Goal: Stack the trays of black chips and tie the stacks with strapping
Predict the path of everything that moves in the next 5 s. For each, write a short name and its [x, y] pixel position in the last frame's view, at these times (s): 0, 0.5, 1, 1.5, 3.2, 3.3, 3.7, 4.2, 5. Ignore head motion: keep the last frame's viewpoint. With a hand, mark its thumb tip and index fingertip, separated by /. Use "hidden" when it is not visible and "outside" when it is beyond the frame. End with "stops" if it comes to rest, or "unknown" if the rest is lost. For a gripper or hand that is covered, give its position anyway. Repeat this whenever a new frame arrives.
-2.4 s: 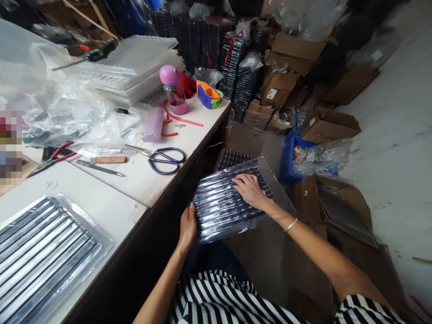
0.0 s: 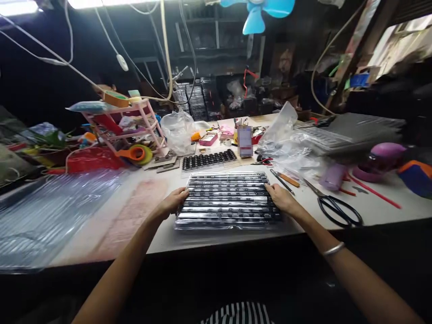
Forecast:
clear tray of black chips with white label: [227, 198] [223, 202] [224, 202] [223, 203] [325, 274] [356, 290] outside outside outside
left hand: [194, 192]/[194, 194] [197, 175]/[199, 170] [209, 169]/[208, 172] [197, 182]/[195, 175] unknown
right hand: [266, 184]/[269, 193] [236, 197]/[236, 186] [233, 197]/[233, 186] [233, 197]/[233, 186] outside/[396, 279] outside/[430, 279] outside outside outside

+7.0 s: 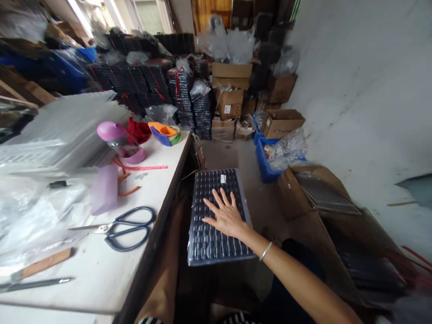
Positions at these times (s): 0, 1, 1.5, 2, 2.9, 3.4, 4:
yellow strapping band: [189, 176] [222, 179] [228, 189] [224, 192] [215, 195] [217, 196] [221, 208]
left hand: [187, 190]/[186, 191] [220, 181]/[219, 181] [231, 205]/[222, 198] [228, 203]/[221, 207] [217, 216]/[220, 207] [219, 215]/[220, 211] [219, 213]/[222, 199]
right hand: [202, 220]/[203, 199] [208, 217]/[209, 197] [239, 196]/[231, 190] [255, 193]/[252, 191] unknown

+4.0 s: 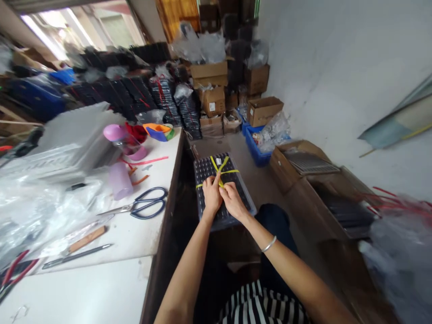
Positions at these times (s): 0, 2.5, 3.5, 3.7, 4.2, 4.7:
yellow strapping band: [219, 174] [221, 188] [233, 196] [231, 194] [235, 194] [234, 189]
left hand: [219, 185]/[220, 173] [235, 197]/[235, 207] [238, 201]/[240, 206] [241, 205]/[244, 205] [236, 197]/[233, 185] [227, 179]/[225, 178]
right hand: [221, 189]/[221, 194] [233, 223]/[232, 224] [246, 217]/[245, 220] [253, 206]/[243, 205] [256, 220]/[254, 233] [262, 218]/[258, 230]

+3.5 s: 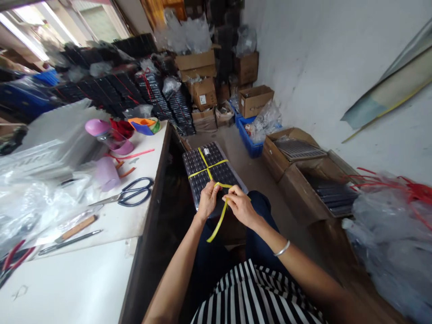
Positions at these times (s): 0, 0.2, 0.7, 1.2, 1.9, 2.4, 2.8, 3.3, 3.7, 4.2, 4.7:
yellow strapping band: [213, 181] [211, 179] [215, 179] [216, 176] [221, 160] [215, 163] [214, 177] [213, 180] [216, 185] [217, 187] [220, 186]
left hand: [219, 185]/[222, 190] [221, 189]/[226, 189] [219, 183]/[216, 172] [212, 167]/[210, 167] [217, 165]/[214, 161] [209, 147]/[208, 153] [222, 186]/[223, 193] [231, 203]/[230, 209] [231, 193]/[234, 204] [232, 215]/[239, 215] [236, 204]/[238, 207]
right hand: [225, 199]/[224, 201] [230, 187]/[222, 188] [229, 198]/[230, 212] [237, 197]/[235, 209] [237, 219]/[226, 221] [228, 223]/[215, 238] [224, 229]/[215, 254] [220, 172]/[217, 193] [235, 214]/[231, 222] [232, 212]/[227, 209] [241, 225]/[238, 238]

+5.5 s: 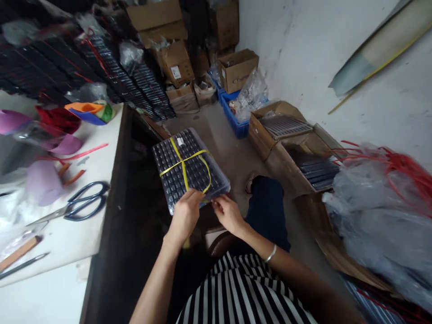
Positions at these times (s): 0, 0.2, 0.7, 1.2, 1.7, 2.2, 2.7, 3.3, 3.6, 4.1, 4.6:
yellow strapping band: [186, 178] [186, 181] [186, 180] [184, 174] [180, 171] [186, 176] [184, 178] stops
left hand: [202, 196]/[206, 200] [196, 205]/[202, 206] [183, 179]/[187, 189] [186, 172]/[190, 180] [184, 171]/[188, 180] [188, 192]/[191, 186] [192, 190]/[196, 195] [190, 200]/[194, 197] [188, 198]/[195, 191] [187, 195]/[193, 191] [190, 197]/[192, 200]
right hand: [214, 204]/[209, 202] [203, 205]/[195, 193] [209, 210]/[209, 217] [212, 197]/[204, 194] [198, 201]/[198, 209] [200, 201]/[199, 208] [200, 200]/[197, 207] [196, 187]/[195, 192] [197, 187]/[196, 190] [191, 199]/[190, 202] [194, 201]/[194, 199]

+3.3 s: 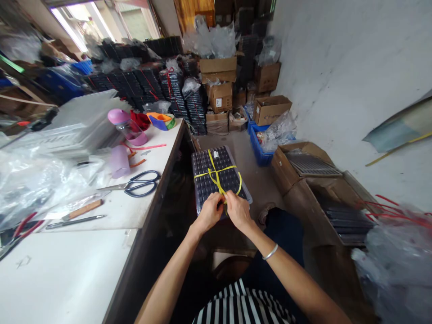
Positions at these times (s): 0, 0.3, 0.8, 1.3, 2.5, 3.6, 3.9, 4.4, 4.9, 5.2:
left hand: [220, 206]/[224, 204] [219, 204]/[227, 199] [219, 201]/[225, 198] [222, 203]/[223, 206] [215, 202]/[215, 205] [228, 205]/[231, 210] [217, 213]/[218, 209] [223, 209]/[221, 214] [231, 216]/[236, 201] [228, 197]/[225, 195]
right hand: [228, 196]/[224, 201] [227, 197]/[225, 199] [221, 206]/[219, 208] [226, 208]/[224, 206] [235, 209]/[234, 209] [236, 228]/[233, 234] [232, 214]/[229, 204] [231, 205]/[229, 204] [235, 215]/[236, 224] [231, 198]/[226, 191]

